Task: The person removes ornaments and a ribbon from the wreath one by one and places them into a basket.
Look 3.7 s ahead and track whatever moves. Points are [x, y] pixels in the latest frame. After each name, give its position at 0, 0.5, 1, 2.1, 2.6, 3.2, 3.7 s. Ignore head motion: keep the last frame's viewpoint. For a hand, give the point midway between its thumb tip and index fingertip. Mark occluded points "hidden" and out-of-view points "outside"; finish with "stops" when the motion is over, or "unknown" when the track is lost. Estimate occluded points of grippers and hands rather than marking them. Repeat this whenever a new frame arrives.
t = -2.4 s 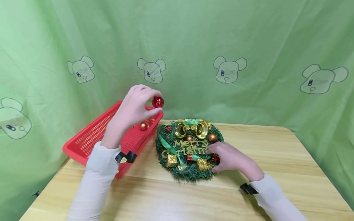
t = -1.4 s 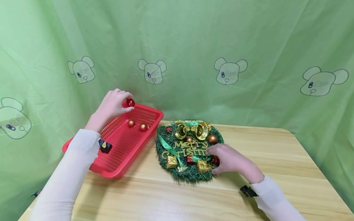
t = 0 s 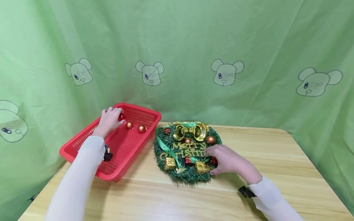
shiny red ball ornament: [121, 117] [122, 123] [122, 126] stops
left hand: [133, 117] [134, 123] [133, 126] [133, 126] [135, 126] [139, 115] unknown

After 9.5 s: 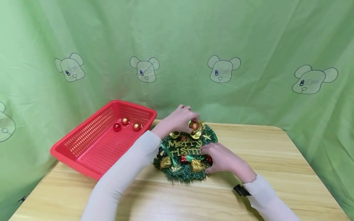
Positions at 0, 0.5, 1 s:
copper ball ornament: [194, 126] [185, 119] hidden
left hand: [202, 127] [194, 121] unknown

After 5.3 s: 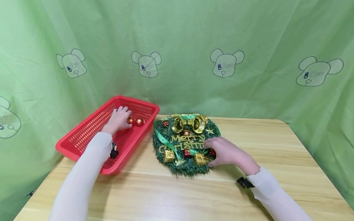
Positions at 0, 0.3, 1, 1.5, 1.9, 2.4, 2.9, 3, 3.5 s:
left hand: [140, 121] [139, 121] [140, 122] [141, 121] [141, 120] [141, 119] [146, 110] [149, 106] unknown

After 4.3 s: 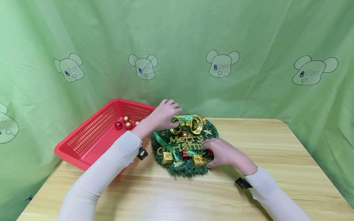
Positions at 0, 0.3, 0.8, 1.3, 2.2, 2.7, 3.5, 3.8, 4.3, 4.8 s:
left hand: [189, 119] [194, 127] [197, 133] [196, 136] [194, 134] stops

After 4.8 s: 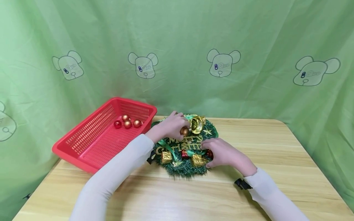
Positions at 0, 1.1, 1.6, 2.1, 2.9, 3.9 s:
copper ball ornament: [184, 131] [173, 119] [162, 111] [150, 107] [136, 109] [130, 119]
left hand: [193, 133] [183, 120] [172, 112] [161, 108] [148, 109] [142, 120]

